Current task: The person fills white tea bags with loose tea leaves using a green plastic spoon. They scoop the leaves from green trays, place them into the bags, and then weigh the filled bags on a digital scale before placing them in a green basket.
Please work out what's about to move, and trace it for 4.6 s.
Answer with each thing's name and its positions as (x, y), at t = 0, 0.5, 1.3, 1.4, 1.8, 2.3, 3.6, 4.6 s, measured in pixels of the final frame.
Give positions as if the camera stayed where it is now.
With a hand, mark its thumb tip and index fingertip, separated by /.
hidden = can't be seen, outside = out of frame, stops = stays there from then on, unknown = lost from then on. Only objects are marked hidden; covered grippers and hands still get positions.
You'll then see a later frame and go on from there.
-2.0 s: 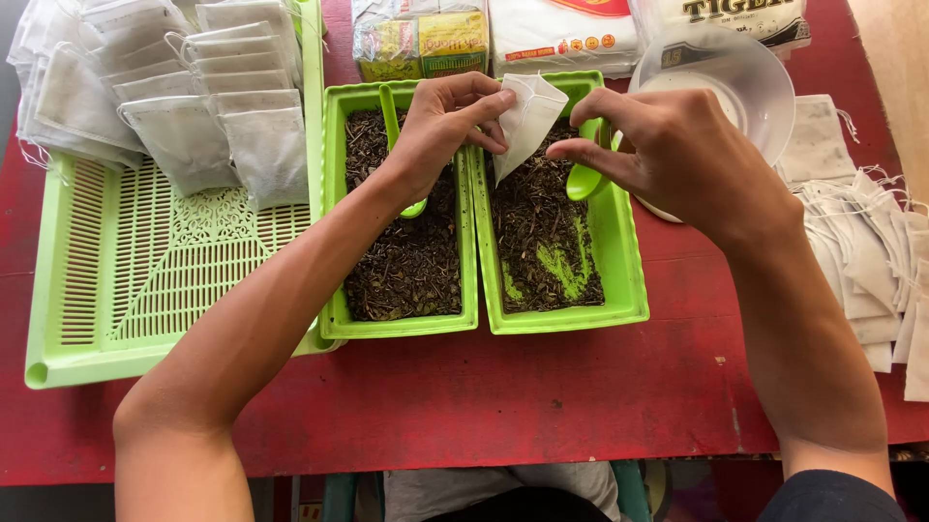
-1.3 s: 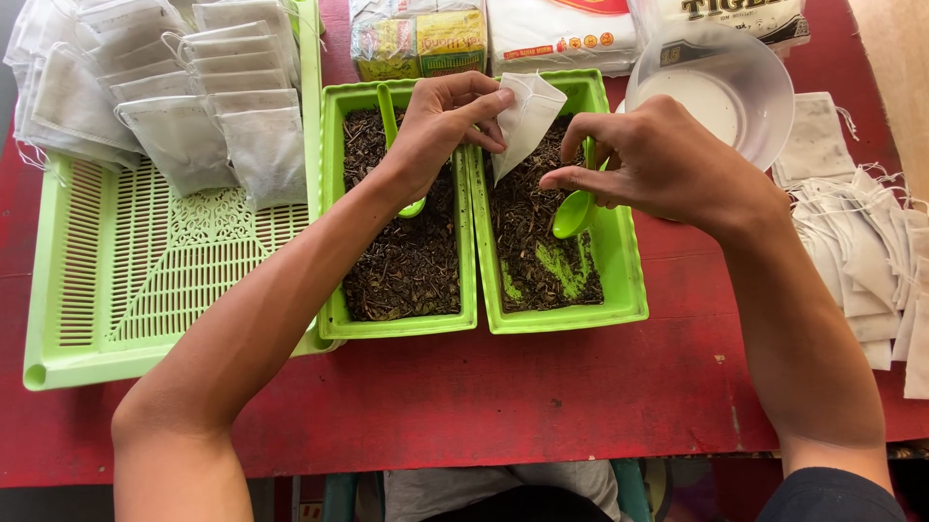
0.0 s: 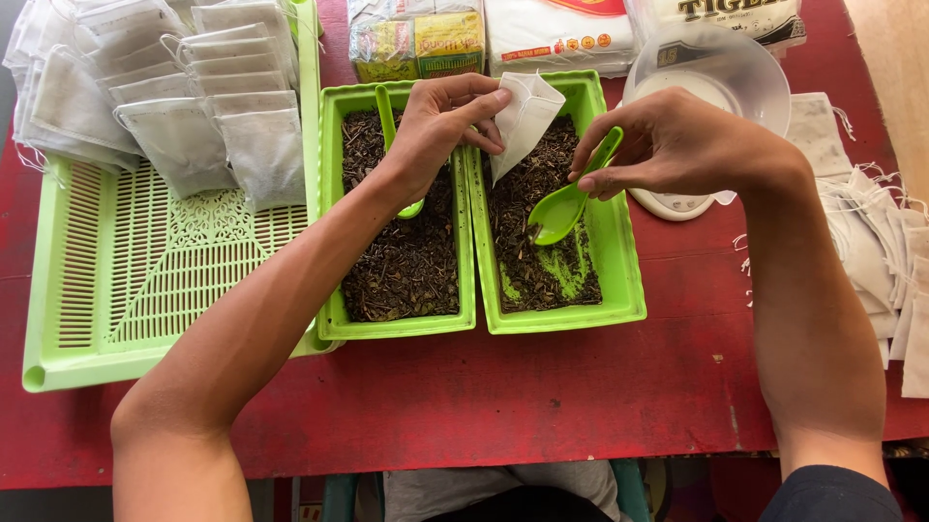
green plastic spoon: (573, 191) (632, 101) (605, 74) (601, 72) (624, 70) (579, 163) (575, 167) (586, 145)
right hand: (586, 193)/(575, 179) (639, 100)/(646, 73) (611, 91)/(624, 64) (610, 91)/(617, 80) (622, 82)/(641, 57) (577, 173)/(586, 148) (576, 177)/(580, 156) (595, 150)/(594, 130)

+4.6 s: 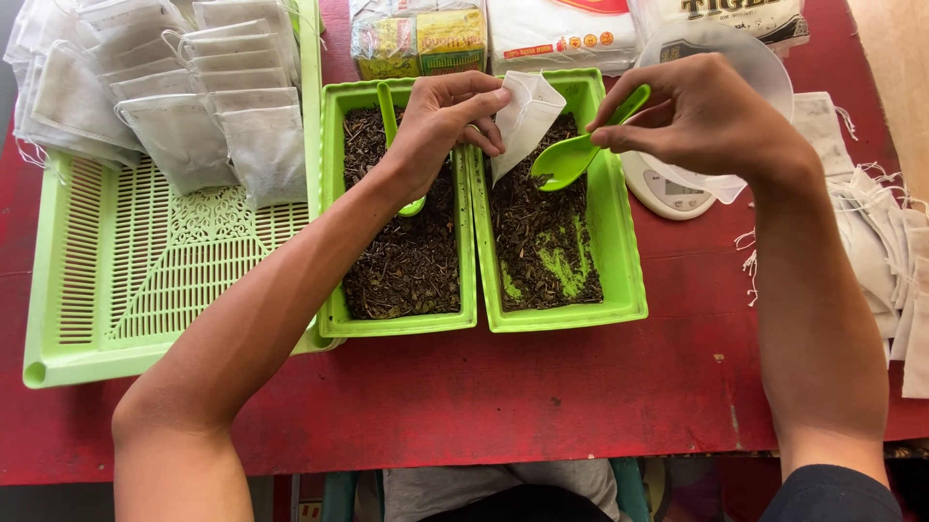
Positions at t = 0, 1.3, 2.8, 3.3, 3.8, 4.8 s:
white tea bag: (524, 119) (526, 122) (514, 121) (529, 57) (531, 54) (541, 49)
green plastic spoon: (588, 144) (608, 66) (553, 184) stops
left hand: (511, 97)/(515, 101) (516, 103)/(523, 98) (494, 90)/(504, 96) (527, 119)/(534, 96) (524, 116)/(529, 103) (524, 120)/(506, 95)
right hand: (597, 149)/(596, 129) (611, 88)/(620, 78) (516, 145)/(511, 121) (547, 91)/(567, 81) (531, 119)/(542, 94) (547, 91)/(570, 77)

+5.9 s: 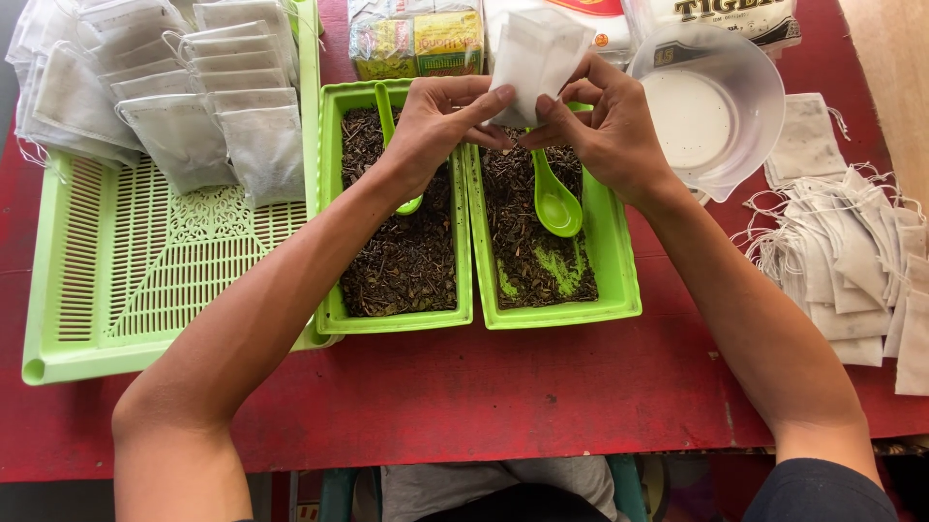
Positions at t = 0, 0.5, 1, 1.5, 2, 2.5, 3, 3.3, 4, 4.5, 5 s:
white tea bag: (536, 68) (543, 88) (516, 87) (522, 87) (518, 101) (538, 73) (537, 69) (535, 86) (547, 76) (546, 83) (529, 97)
left hand: (509, 97)/(523, 91) (518, 113)/(516, 106) (515, 118)/(498, 106) (514, 115)/(509, 108) (525, 128)/(528, 109) (505, 93)/(519, 101) (507, 96)/(517, 98) (513, 115)/(516, 90) (515, 109)/(524, 109) (502, 94)/(516, 109) (512, 111)/(520, 103)
right hand: (535, 104)/(546, 87) (528, 127)/(542, 86) (531, 113)/(549, 106) (525, 131)/(522, 98) (520, 134)/(519, 105) (537, 106)/(525, 105) (546, 90)/(535, 94) (529, 119)/(531, 96) (548, 92)/(568, 86) (546, 107)/(549, 87) (520, 142)/(539, 123)

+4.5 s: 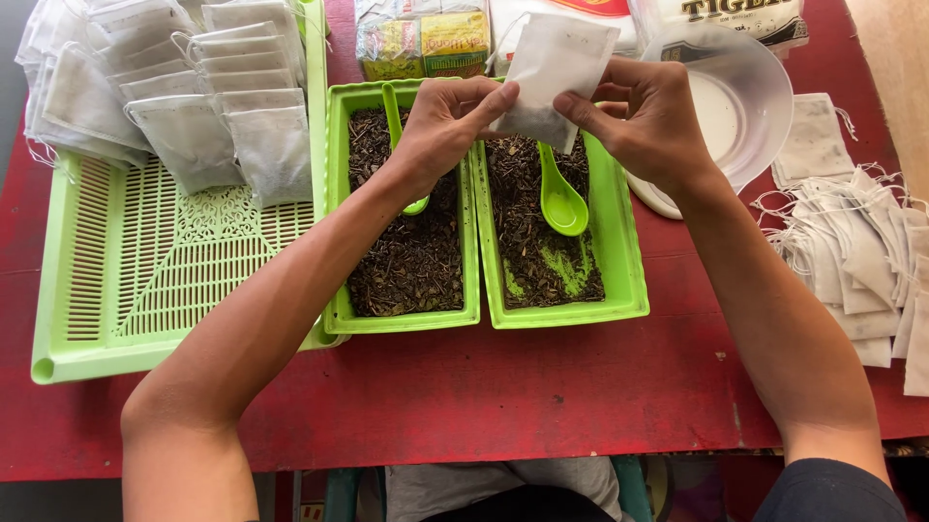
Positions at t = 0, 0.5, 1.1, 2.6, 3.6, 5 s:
white tea bag: (555, 81) (538, 96) (525, 95) (496, 67) (495, 73) (527, 137)
green plastic spoon: (555, 181) (555, 181) (555, 181) (576, 133) (563, 130) (627, 63)
left hand: (511, 93)/(524, 108) (522, 109)/(529, 101) (505, 87)/(507, 67) (481, 48)/(482, 32) (487, 53)/(476, 45) (536, 117)/(528, 114)
right hand: (555, 105)/(558, 86) (528, 141)/(548, 121) (568, 84)/(584, 72) (575, 112)/(585, 108) (564, 132)/(576, 113) (647, 39)/(664, 29)

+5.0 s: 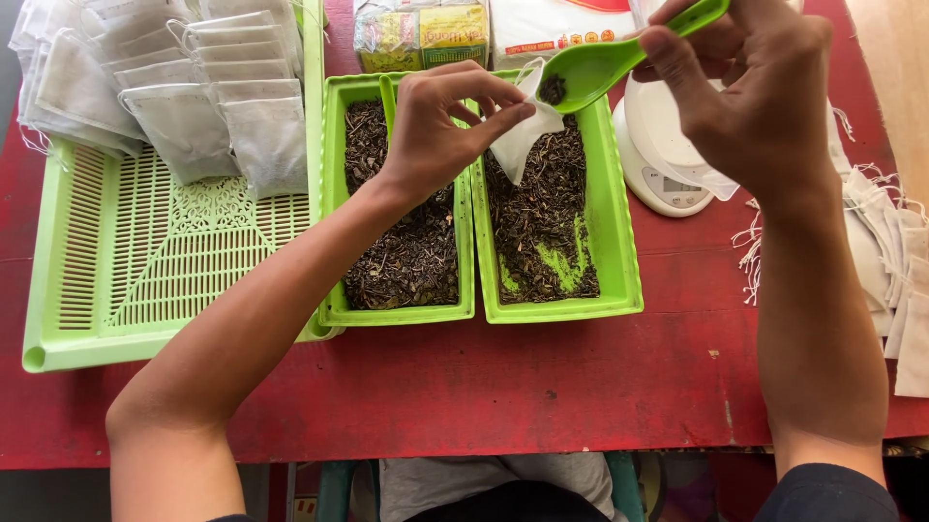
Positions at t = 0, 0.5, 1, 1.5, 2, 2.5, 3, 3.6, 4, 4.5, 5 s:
white tea bag: (523, 130) (533, 124) (514, 98) (506, 90) (509, 89) (512, 99) (521, 128) (517, 127) (524, 115) (507, 98) (518, 101)
green plastic spoon: (624, 57) (609, 58) (597, 127) (581, 111) (591, 99) (637, 51) (623, 72) (562, 100) (572, 67) (628, 66) (569, 157)
left hand: (532, 110)/(525, 107) (523, 101)/(524, 68) (510, 80)/(491, 75) (497, 63)/(487, 57) (490, 62)/(492, 56) (505, 77)/(500, 62) (540, 116)/(534, 108) (547, 137)/(548, 122) (523, 92)/(523, 79) (494, 64)/(495, 52) (504, 70)/(503, 54)
right hand: (644, 32)/(662, 23) (624, 51)/(634, 48) (586, 125)/(606, 95) (582, 105)/(597, 92) (602, 76)/(609, 69) (679, 6)/(670, 23) (649, 29)/(654, 34) (563, 107)/(577, 95) (573, 79)/(585, 67) (655, 18)/(671, 39) (540, 127)/(551, 100)

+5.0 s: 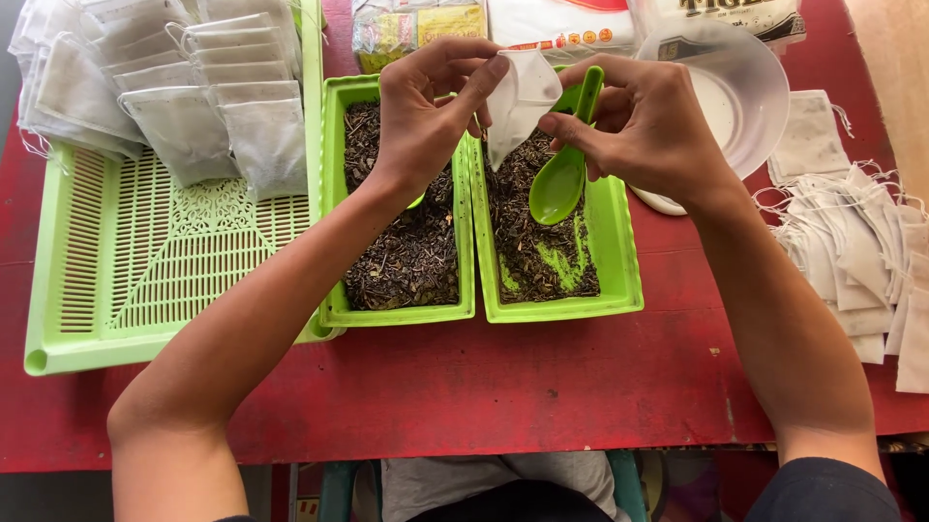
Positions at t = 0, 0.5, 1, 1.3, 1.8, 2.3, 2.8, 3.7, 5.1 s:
white tea bag: (518, 101) (537, 105) (534, 103) (533, 106) (531, 105) (542, 97) (515, 90) (506, 80) (492, 64)
green plastic spoon: (569, 157) (576, 146) (578, 149) (578, 144) (581, 147) (572, 146) (579, 115) (579, 152) (549, 157)
left hand: (504, 71)/(503, 56) (522, 85)/(488, 64) (527, 101)/(529, 87) (525, 97)/(525, 90) (510, 81)/(506, 69) (533, 124)/(518, 37) (506, 80)/(502, 50) (504, 73)/(498, 54) (475, 44)/(475, 21)
right hand: (540, 128)/(551, 100) (550, 104)/(581, 100) (546, 129)/(570, 93) (551, 106)/(578, 88) (552, 117)/(578, 104) (544, 115)/(576, 106) (569, 110)/(579, 87) (546, 148)/(566, 130) (539, 157)/(545, 149)

